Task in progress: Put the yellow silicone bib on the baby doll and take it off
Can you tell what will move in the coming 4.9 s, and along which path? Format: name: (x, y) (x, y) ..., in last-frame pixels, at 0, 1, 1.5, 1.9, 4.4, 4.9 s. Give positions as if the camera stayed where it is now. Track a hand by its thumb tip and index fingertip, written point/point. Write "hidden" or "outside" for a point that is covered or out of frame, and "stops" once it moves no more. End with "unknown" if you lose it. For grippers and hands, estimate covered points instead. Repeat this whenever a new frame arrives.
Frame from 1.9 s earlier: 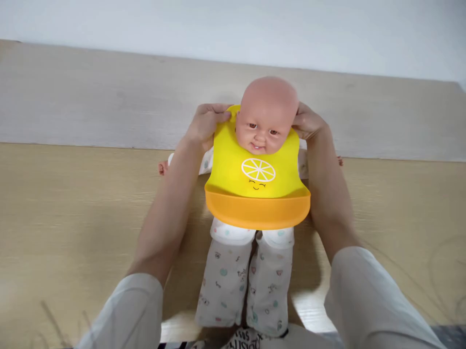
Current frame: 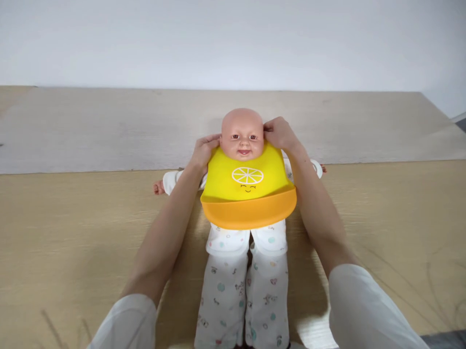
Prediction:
left hand: (224, 143)/(227, 139) (220, 147)/(221, 138) (234, 226)/(228, 197) (230, 223)/(220, 196) unknown
right hand: (267, 136)/(263, 140) (271, 139)/(268, 136) (273, 216)/(274, 189) (266, 221)/(270, 191) unknown

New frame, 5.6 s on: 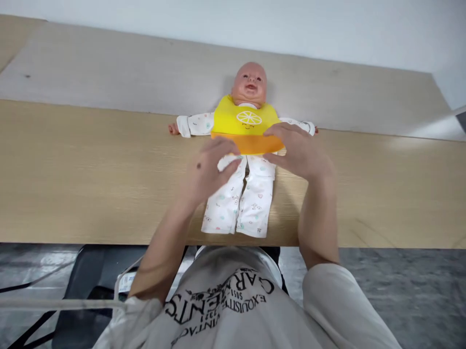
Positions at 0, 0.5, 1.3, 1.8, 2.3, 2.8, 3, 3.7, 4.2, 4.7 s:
left hand: (239, 161)/(238, 158) (231, 154)/(229, 134) (235, 125)/(229, 117) (222, 122)/(216, 116) (219, 124)/(210, 125) (224, 128)/(217, 127) (220, 131)/(215, 125) (216, 127)/(213, 119) (217, 119)/(214, 115) (213, 119)/(212, 114)
right hand: (265, 157)/(263, 141) (263, 158)/(268, 140) (268, 133)/(280, 131) (279, 132)/(287, 126) (279, 130)/(286, 132) (274, 130)/(281, 132) (279, 134)/(282, 130) (281, 133)/(284, 128) (280, 130)/(283, 127) (284, 130)/(283, 127)

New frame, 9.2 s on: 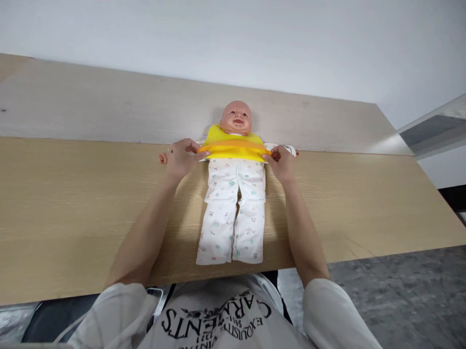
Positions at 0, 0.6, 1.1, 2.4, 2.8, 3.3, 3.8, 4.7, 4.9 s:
left hand: (208, 152)/(199, 153) (209, 154)/(201, 152) (210, 152)/(205, 144) (212, 152)/(203, 129) (216, 161)/(210, 139) (212, 162)/(216, 150) (214, 163)/(220, 160) (208, 166)/(221, 164) (208, 166)/(220, 164)
right hand: (264, 156)/(270, 156) (262, 157)/(270, 158) (265, 156)/(268, 151) (260, 155)/(269, 135) (260, 156)/(264, 142) (264, 162)/(262, 149) (266, 166)/(259, 160) (267, 167)/(257, 166) (267, 167)/(256, 168)

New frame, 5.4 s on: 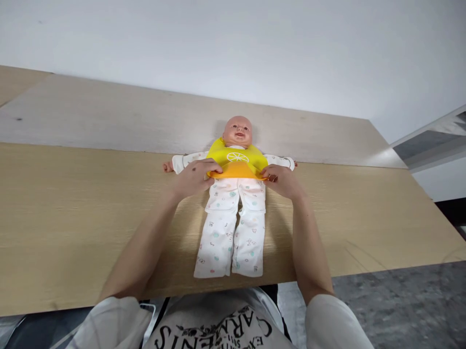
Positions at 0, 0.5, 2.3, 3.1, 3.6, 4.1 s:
left hand: (213, 177)/(222, 175) (214, 177)/(222, 176) (225, 172)/(216, 176) (219, 163)/(209, 174) (217, 162)/(206, 174) (221, 168)/(206, 180)
right hand: (267, 182)/(262, 180) (261, 183)/(260, 174) (254, 183)/(258, 177) (258, 179)/(264, 178) (262, 170)/(267, 179) (258, 176)/(264, 179)

